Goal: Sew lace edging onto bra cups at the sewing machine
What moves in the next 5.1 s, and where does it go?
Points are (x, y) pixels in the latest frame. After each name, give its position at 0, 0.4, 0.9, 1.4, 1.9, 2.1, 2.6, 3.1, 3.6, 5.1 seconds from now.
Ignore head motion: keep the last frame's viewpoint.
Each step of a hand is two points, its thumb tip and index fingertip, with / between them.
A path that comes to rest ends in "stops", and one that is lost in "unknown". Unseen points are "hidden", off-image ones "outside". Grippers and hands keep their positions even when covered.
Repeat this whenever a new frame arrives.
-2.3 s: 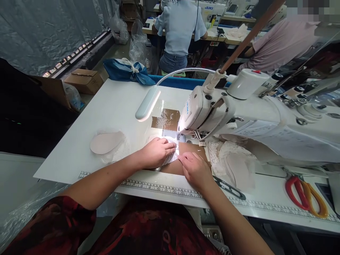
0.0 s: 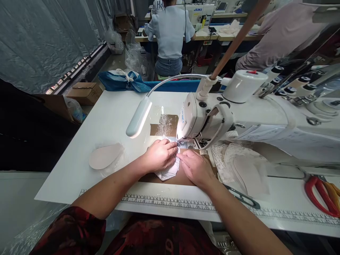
pale pink bra cup with white lace: (167, 163) (167, 162) (166, 156) (166, 145) (164, 139) stops
left hand: (175, 157)/(177, 149) (176, 158)/(177, 153) (174, 156)/(179, 150) (176, 155)/(179, 151) (176, 152)/(178, 147) (174, 151)/(178, 146) (170, 171)/(171, 169) (171, 156)/(176, 155) (175, 157)/(178, 152) (167, 159)/(173, 157)
right hand: (184, 160)/(177, 157) (185, 158)/(177, 153) (184, 157)/(178, 151) (184, 157)/(178, 153) (184, 156)/(177, 150) (185, 156)/(177, 149) (184, 158)/(175, 152) (185, 159)/(176, 154) (186, 158)/(177, 152) (178, 152)/(177, 153)

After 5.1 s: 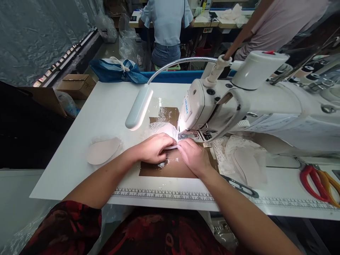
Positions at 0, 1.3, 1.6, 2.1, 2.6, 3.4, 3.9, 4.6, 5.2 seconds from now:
pale pink bra cup with white lace: (164, 133) (165, 132) (165, 131) (165, 132) (165, 132) (164, 129) (162, 126) (150, 123) (150, 123)
pale pink bra cup with white lace: (104, 152) (104, 152) (104, 152) (104, 152) (104, 152) (104, 152) (104, 152) (141, 161) (171, 169)
left hand: (168, 153)/(174, 151) (175, 145)/(171, 147) (175, 143)/(170, 147) (177, 145)/(170, 150) (177, 148)/(177, 148) (177, 143)/(179, 139) (170, 135)/(171, 128) unknown
right hand: (178, 145)/(178, 146) (187, 149)/(180, 146) (187, 150)/(179, 146) (187, 149)/(180, 145) (187, 148)/(179, 144) (187, 149)/(178, 144) (185, 149)/(178, 143) (184, 150)/(178, 145) (180, 164)/(180, 167)

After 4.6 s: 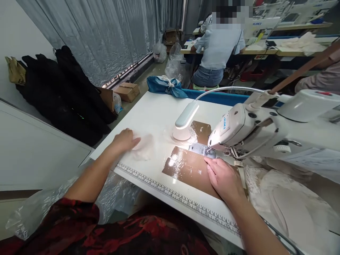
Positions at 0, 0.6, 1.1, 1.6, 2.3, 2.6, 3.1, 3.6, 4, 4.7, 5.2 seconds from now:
pale pink bra cup with white lace: (168, 160) (192, 178) (193, 175) (189, 169) (187, 163) (187, 162) (188, 158) (188, 159) (187, 158) (190, 156) (192, 151)
right hand: (210, 165)/(205, 158) (204, 175)/(203, 179) (208, 168)/(205, 166) (207, 165)/(207, 157) (215, 164)/(209, 158) (214, 166)/(204, 161) (218, 165)/(208, 157) (214, 165)/(204, 158) stops

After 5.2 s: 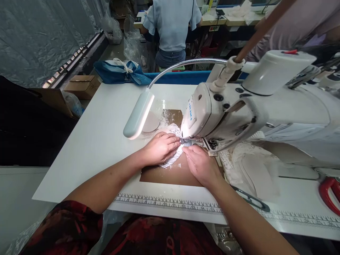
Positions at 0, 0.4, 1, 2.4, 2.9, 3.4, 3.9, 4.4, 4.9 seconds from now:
left hand: (178, 151)/(182, 144) (175, 155)/(179, 141) (166, 155)/(163, 156) (162, 152)/(163, 152) (169, 154)/(174, 150) (176, 158)/(182, 151) (177, 156)/(181, 147) (176, 159)/(181, 153) (173, 161)/(179, 158)
right hand: (190, 154)/(181, 150) (190, 154)/(181, 149) (185, 161)/(174, 158) (184, 159)/(176, 157) (188, 157)/(178, 152) (190, 159)/(181, 154) (190, 157)/(182, 151) (185, 166)/(177, 163) (186, 168)/(177, 163)

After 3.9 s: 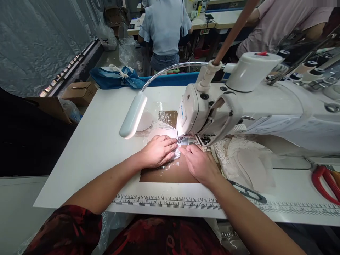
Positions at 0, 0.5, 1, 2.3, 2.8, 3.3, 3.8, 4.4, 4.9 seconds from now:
pale pink bra cup with white lace: (165, 142) (164, 143) (164, 142) (164, 141) (164, 137) (162, 134) (160, 133) (163, 151) (163, 151)
left hand: (175, 154)/(178, 146) (174, 158)/(178, 151) (171, 160)/(177, 157) (174, 154)/(179, 147) (174, 153)/(180, 147) (174, 148)/(179, 144) (173, 149)/(176, 140) (177, 160)/(177, 152) (177, 159)/(178, 149)
right hand: (188, 155)/(179, 149) (183, 164)/(175, 162) (184, 166)/(175, 162) (184, 162)/(177, 160) (188, 158)/(179, 153) (190, 154)/(179, 145) (188, 154)/(179, 148) (187, 161)/(182, 159) (185, 163)/(183, 164)

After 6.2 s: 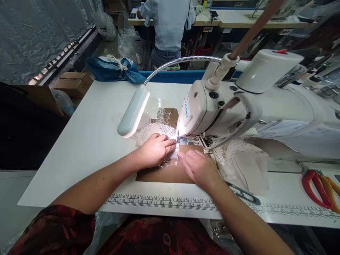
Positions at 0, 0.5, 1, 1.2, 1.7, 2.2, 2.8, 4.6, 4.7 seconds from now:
pale pink bra cup with white lace: (160, 140) (158, 133) (155, 129) (153, 131) (161, 173) (159, 173) (158, 180) (159, 188) (160, 189)
black thread snips: (243, 194) (243, 194) (243, 194) (238, 191) (227, 185) (216, 179) (174, 158) (174, 166) (172, 164)
left hand: (169, 152)/(176, 146) (165, 144)/(173, 138) (167, 143)/(170, 133) (164, 141)/(167, 132) (168, 184)/(175, 175) (166, 161)/(168, 152) (169, 167)/(168, 167) (167, 171)/(168, 171) (169, 171)/(170, 171)
right hand: (185, 158)/(178, 153) (185, 154)/(178, 146) (191, 162)/(185, 153) (219, 184)/(211, 173) (229, 190)/(220, 179) (219, 191)/(209, 179) (172, 165)/(169, 159) (177, 168)/(171, 162) (175, 171)/(169, 164)

